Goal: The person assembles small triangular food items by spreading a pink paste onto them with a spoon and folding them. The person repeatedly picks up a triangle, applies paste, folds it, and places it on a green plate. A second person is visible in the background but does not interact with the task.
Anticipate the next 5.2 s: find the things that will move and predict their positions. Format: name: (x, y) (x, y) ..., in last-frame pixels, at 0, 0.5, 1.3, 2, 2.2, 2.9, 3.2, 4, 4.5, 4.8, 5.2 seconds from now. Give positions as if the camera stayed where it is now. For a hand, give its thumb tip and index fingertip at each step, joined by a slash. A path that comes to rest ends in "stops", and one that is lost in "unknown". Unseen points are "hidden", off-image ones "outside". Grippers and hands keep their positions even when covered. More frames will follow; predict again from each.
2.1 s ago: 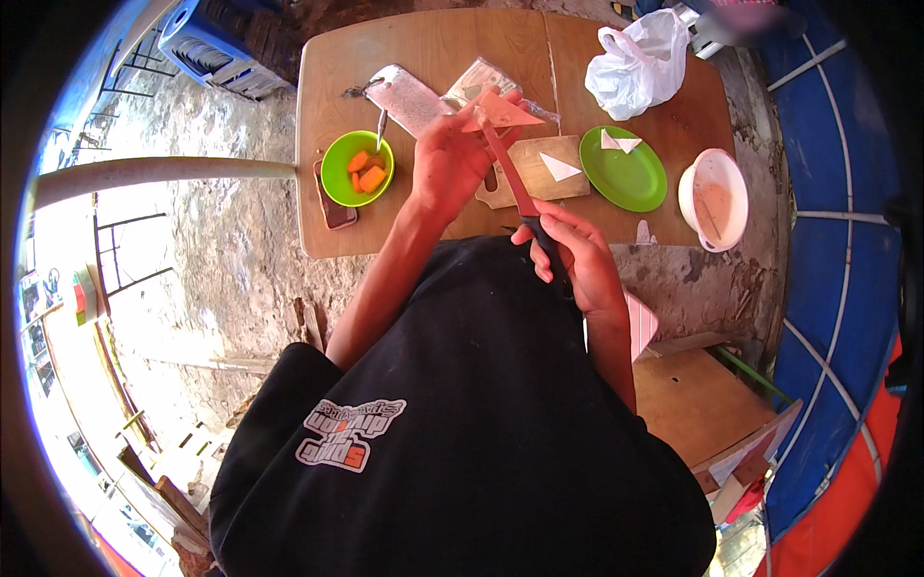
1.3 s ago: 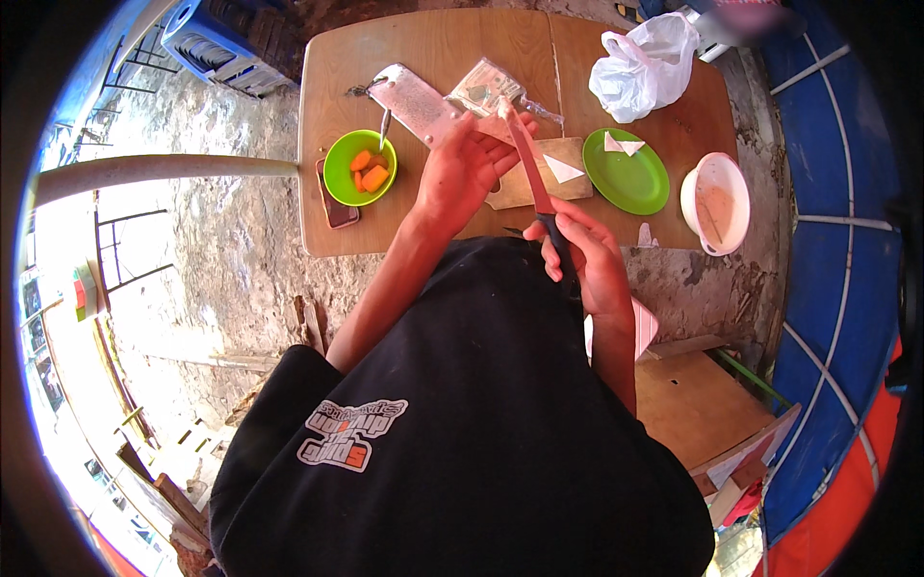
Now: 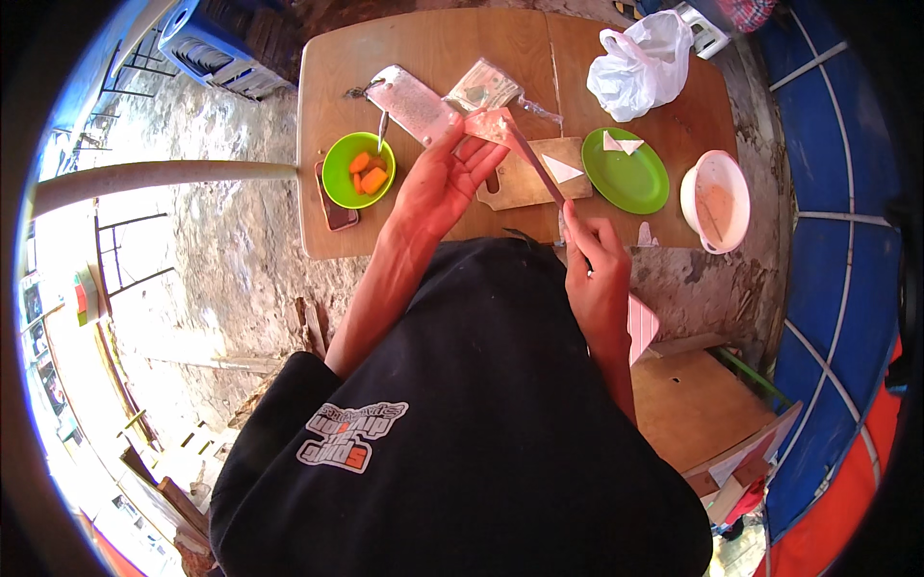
black-handled knife: (556, 193) (567, 190) (576, 197) (572, 194) (592, 203) (577, 179) (584, 174) (560, 191) (562, 201) (591, 195) (603, 191)
triangular pastry wrapper: (492, 125) (491, 127) (483, 126) (481, 124) (475, 127) (499, 150) (505, 148) (488, 132) (488, 123) (493, 124) (546, 133)
left hand: (452, 118)/(477, 117) (445, 109)/(478, 111) (436, 111)/(469, 115) (433, 109)/(468, 112) (430, 112)/(458, 111) (462, 126)/(492, 131) (461, 127)/(491, 134) (450, 120)/(489, 120) (445, 119)/(486, 114) (448, 112)/(486, 112) (511, 115)/(540, 120)
right hand: (573, 237)/(569, 205) (591, 229)/(586, 198) (607, 237)/(601, 207) (599, 235)/(594, 204) (612, 233)/(611, 207) (606, 205)/(601, 182) (607, 202)/(604, 177) (581, 221)/(580, 199) (579, 238)/(581, 216) (600, 234)/(603, 210) (619, 222)/(621, 198)

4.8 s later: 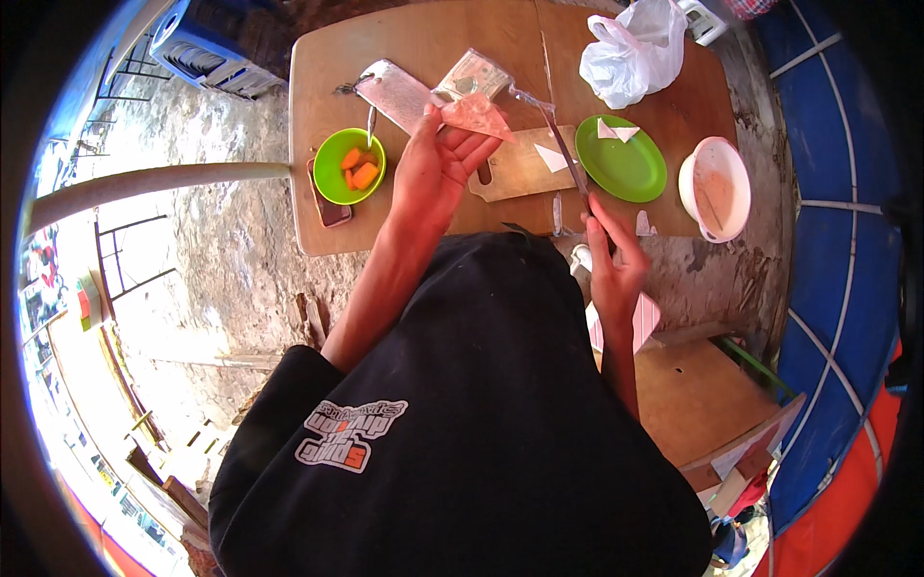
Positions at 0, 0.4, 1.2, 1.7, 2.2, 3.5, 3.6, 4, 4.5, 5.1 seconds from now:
black-handled knife: (580, 185) (591, 180) (698, 225) (725, 200) stops
triangular pastry wrapper: (476, 115) (531, 122) (627, 139) (654, 153) (657, 159) (571, 127) (561, 123) (537, 131) (493, 118) (513, 152)
left hand: (429, 105)/(470, 103) (494, 105)/(525, 109) (602, 120)/(616, 128) (634, 128)/(647, 136) (640, 130)/(648, 139) (548, 129)/(563, 132) (533, 127)/(552, 130) (497, 128)/(523, 133) (470, 128)/(492, 122) (458, 125)/(491, 126)
right hand: (591, 224)/(593, 199) (610, 211)/(612, 187) (701, 235)/(703, 227) (693, 171)/(683, 144) (696, 179)/(672, 157) (572, 202)/(590, 134) (577, 197)/(602, 130) (578, 175)/(602, 121) (495, 189)/(516, 117) (551, 175)/(563, 154)

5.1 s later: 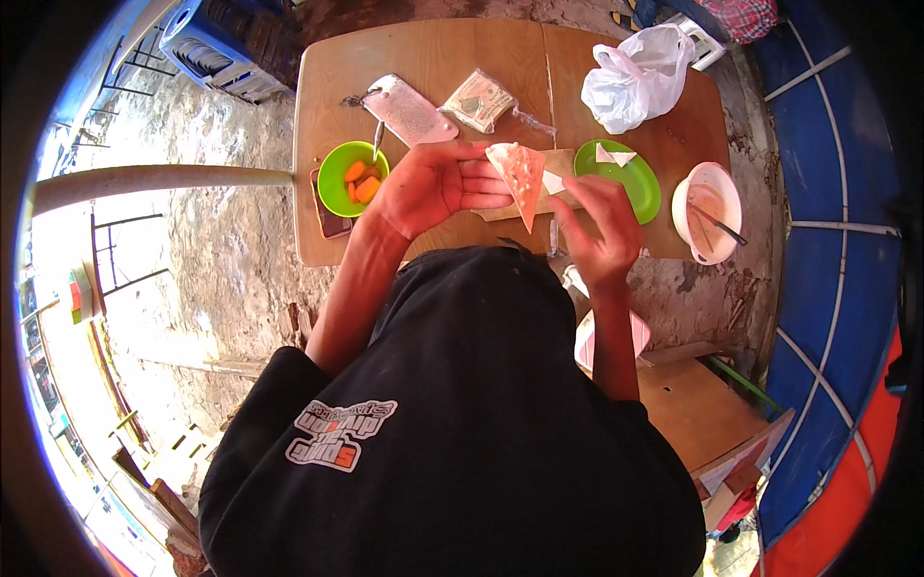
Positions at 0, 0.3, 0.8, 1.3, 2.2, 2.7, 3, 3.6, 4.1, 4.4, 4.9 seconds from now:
triangular pastry wrapper: (521, 176) (520, 185) (509, 185) (508, 187) (502, 182) (504, 192) (511, 196) (537, 184) (572, 198) (621, 199) (628, 188)
left hand: (470, 147)/(501, 149) (472, 150)/(506, 162) (473, 152)/(499, 153) (482, 158)/(498, 161) (474, 159)/(486, 154) (470, 164)/(482, 161) (472, 167)/(487, 169) (531, 206)/(524, 164) (550, 210)/(548, 179) (561, 186)/(558, 173) (582, 175)/(574, 163)
right hand: (556, 199)/(569, 180) (534, 214)/(543, 202) (531, 213)/(537, 200) (526, 200)/(534, 190) (520, 209)/(547, 157) (504, 210)/(517, 183) (516, 214)/(524, 194) (547, 209)/(551, 187) (577, 214)/(578, 199) (628, 212)/(625, 203) (632, 196)/(630, 191)

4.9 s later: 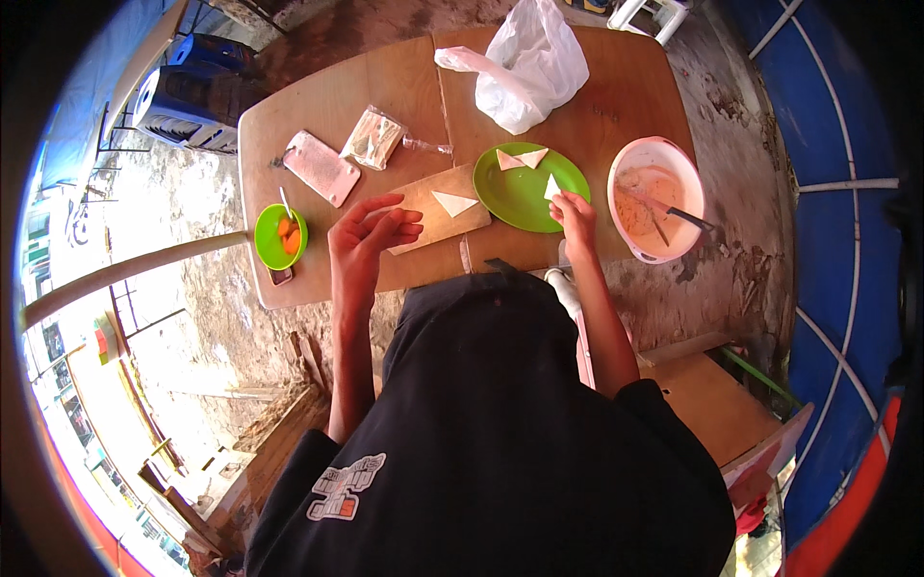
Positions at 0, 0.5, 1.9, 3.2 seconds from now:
left hand: (400, 214)/(400, 200) (450, 207)/(453, 191) (407, 262)/(422, 198) (657, 416)/(673, 374)
right hand: (556, 197)/(559, 191) (547, 183)/(526, 175) (408, 373)/(439, 291) unknown

